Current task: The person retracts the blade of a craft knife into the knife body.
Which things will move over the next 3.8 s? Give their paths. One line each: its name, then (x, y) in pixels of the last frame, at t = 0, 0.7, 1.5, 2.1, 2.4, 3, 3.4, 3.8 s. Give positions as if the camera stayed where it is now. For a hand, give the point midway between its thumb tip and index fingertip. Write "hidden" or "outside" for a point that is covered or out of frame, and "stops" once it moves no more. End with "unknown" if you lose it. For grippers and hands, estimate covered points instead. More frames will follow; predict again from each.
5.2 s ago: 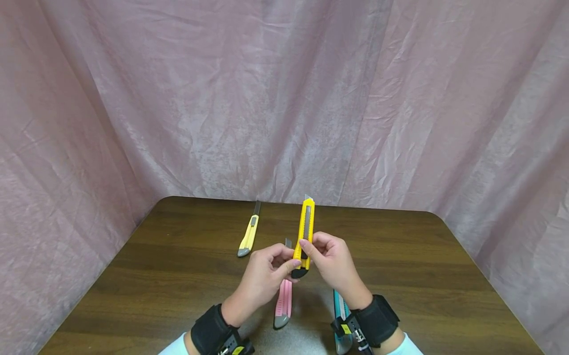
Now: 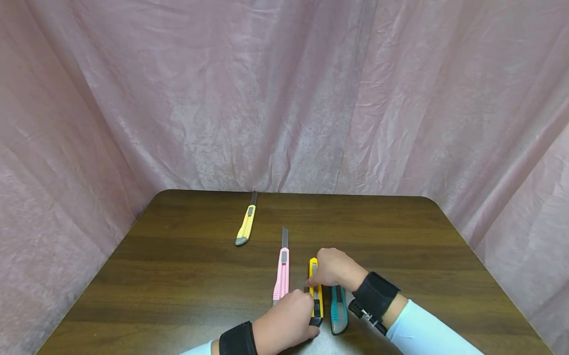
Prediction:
pink craft knife with grey end: (283, 276) (283, 276) (283, 276) (281, 284) (281, 275) (285, 252) (291, 244) (294, 237)
left hand: (310, 326) (309, 327) (308, 328) (283, 292) (282, 288) (287, 266) (296, 260) (298, 252)
right hand: (310, 279) (310, 277) (310, 275) (311, 256) (306, 251) (297, 235) (294, 219) (299, 213)

